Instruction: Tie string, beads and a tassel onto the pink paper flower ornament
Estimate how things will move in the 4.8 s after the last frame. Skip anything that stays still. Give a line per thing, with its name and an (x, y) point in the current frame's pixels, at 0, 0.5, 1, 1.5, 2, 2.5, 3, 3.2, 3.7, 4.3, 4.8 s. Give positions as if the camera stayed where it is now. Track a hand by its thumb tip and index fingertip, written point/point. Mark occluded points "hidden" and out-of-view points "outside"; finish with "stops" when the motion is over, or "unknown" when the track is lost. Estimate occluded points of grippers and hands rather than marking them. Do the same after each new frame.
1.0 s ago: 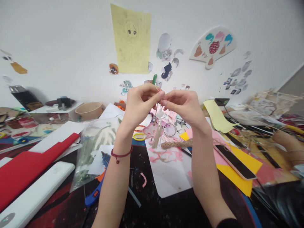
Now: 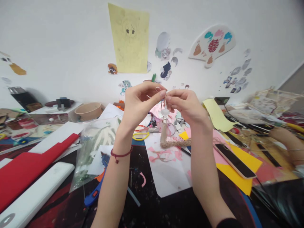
pink paper flower ornament with string loop: (165, 113) (165, 111) (165, 112) (167, 111) (167, 110) (168, 104) (165, 109) (165, 110) (162, 117) (158, 119) (154, 131)
beige tassel: (164, 134) (163, 132) (160, 133) (162, 132) (164, 131) (163, 124) (163, 131) (162, 125) (157, 134) (158, 136) (157, 134)
left hand: (169, 93)/(167, 93) (169, 97)/(171, 97) (168, 95)/(168, 96) (168, 93)/(170, 92) (169, 92)/(169, 92) (166, 101)/(167, 98) (168, 104)/(168, 104) (169, 106)/(170, 105) (169, 97)/(164, 97) (163, 96)/(160, 100) (163, 95)/(160, 98)
right hand: (164, 99)/(164, 102) (164, 98)/(164, 99) (165, 98)/(164, 99) (169, 96)/(167, 97) (169, 95)/(168, 97) (170, 89)/(171, 91) (168, 89)/(170, 90) (168, 90)/(169, 91) (163, 97)/(166, 98) (157, 107)/(158, 107) (153, 112)/(153, 108)

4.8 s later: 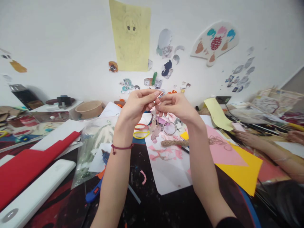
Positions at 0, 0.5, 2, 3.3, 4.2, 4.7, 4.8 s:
pink paper flower ornament with string loop: (155, 129) (162, 111) (171, 110) (163, 125) (172, 117) (170, 114) (167, 113)
beige tassel: (158, 132) (158, 130) (168, 128) (151, 129) (142, 130) (144, 130) (146, 131)
left hand: (165, 92)/(162, 96) (164, 98)/(164, 103) (173, 114)/(169, 114) (166, 105)/(163, 107) (154, 103)/(154, 102) (157, 103)/(157, 103) (159, 104)/(158, 104)
right hand: (154, 110)/(154, 106) (163, 101)/(164, 102) (172, 92)/(174, 93) (165, 95)/(166, 93) (178, 88)/(178, 82) (181, 90)/(173, 81) (179, 92)/(171, 81)

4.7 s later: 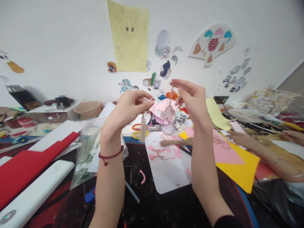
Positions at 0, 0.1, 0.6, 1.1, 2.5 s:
pink paper flower ornament with string loop: (168, 114) (165, 113) (175, 118) (167, 111) (168, 124)
beige tassel: (143, 130) (144, 130) (150, 130) (153, 130) (157, 131)
left hand: (155, 103)/(155, 103) (157, 104)/(157, 104) (162, 105)/(161, 108) (163, 103)/(161, 108) (167, 99)/(166, 104)
right hand: (178, 90)/(171, 82) (177, 92)/(169, 81) (175, 89)/(173, 90) (178, 89)/(173, 85) (176, 96)/(173, 91)

